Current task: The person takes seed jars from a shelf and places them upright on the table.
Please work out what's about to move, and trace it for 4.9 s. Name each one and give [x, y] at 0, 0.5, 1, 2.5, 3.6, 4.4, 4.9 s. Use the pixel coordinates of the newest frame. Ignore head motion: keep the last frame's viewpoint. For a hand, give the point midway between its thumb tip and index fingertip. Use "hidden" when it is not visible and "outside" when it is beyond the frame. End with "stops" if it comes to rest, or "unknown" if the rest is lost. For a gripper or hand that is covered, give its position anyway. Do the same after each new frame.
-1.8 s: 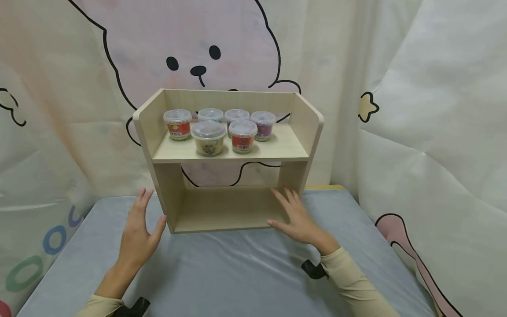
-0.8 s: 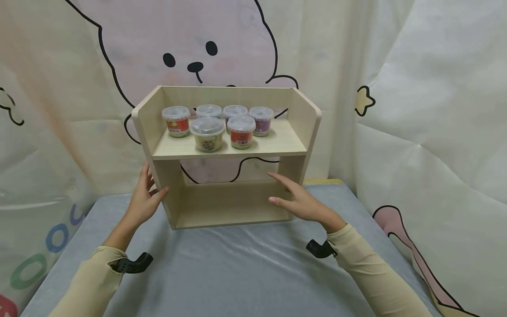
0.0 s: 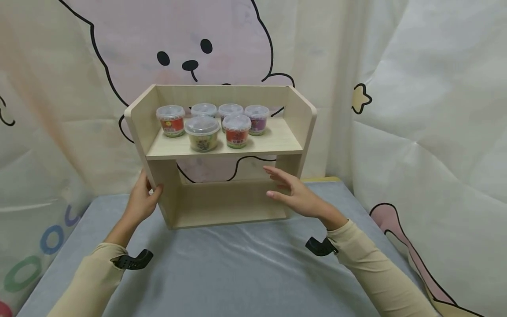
large clear seed jar with yellow label: [203, 134] [203, 134] [203, 134] [196, 134] [196, 157] [204, 188] [202, 200]
right hand: [269, 179] [254, 166] [228, 146] [202, 122] [202, 147] [210, 183] [207, 198]

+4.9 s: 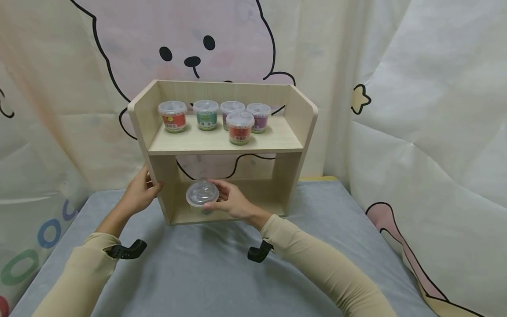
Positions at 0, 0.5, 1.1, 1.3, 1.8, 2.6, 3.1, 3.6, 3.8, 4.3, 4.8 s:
large clear seed jar with yellow label: [203, 196] [195, 211] [184, 224] [181, 226] stops
right hand: [208, 194] [200, 207] [189, 223] [185, 225] [188, 226] [214, 212] [229, 196] [247, 168] [256, 153] [260, 121] [251, 118]

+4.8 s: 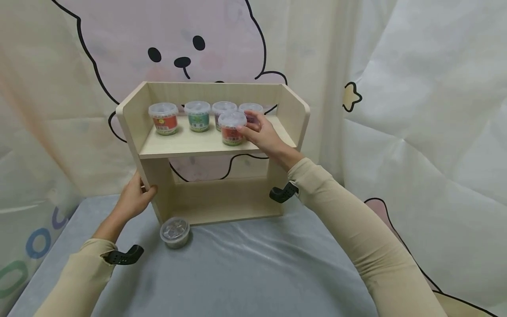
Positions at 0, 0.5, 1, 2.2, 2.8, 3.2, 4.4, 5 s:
small seed jar with red label: [232, 128] [233, 129] [233, 133] [226, 191] [215, 210] [209, 219] [202, 228] [202, 229]
right hand: [244, 118] [238, 118] [237, 123] [228, 187] [217, 208] [212, 218] [206, 226] [207, 223]

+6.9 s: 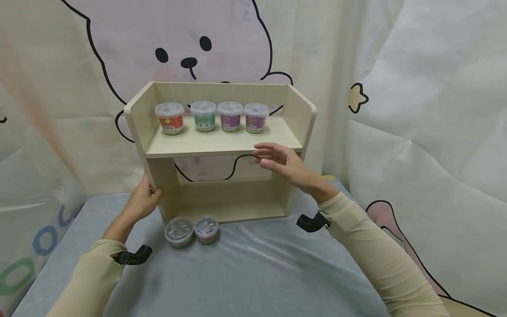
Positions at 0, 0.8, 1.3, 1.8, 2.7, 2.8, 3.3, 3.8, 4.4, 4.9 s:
small seed jar with purple label: [256, 118] [256, 118] [256, 118] [256, 119] [259, 118] [260, 119] [261, 124] [263, 133] [250, 159] [242, 175]
right hand: [261, 154] [272, 116] [271, 108] [264, 109] [263, 111] [265, 111] [268, 115] [268, 128] [255, 152] [247, 169]

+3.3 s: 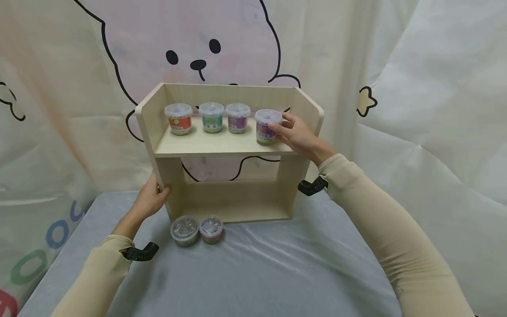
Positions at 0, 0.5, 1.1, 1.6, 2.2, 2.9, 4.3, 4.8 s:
small seed jar with purple label: [268, 126] [270, 135] [257, 161] [248, 176] [246, 191] [239, 208] [235, 224] [235, 226]
right hand: [275, 117] [275, 130] [262, 153] [254, 170] [251, 187] [243, 206] [240, 222] [240, 224]

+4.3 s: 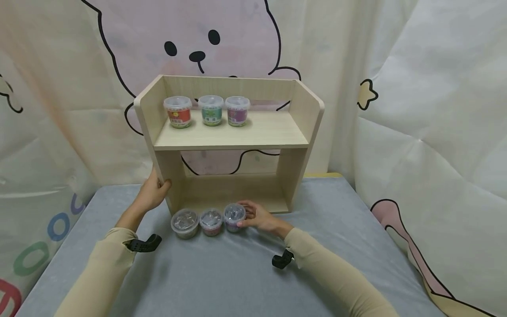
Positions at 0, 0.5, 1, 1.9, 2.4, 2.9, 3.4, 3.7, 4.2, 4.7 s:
right hand: [240, 216] [239, 217] [240, 217] [246, 202] [245, 175] [251, 125] [251, 109] [253, 107] [253, 105] [250, 103]

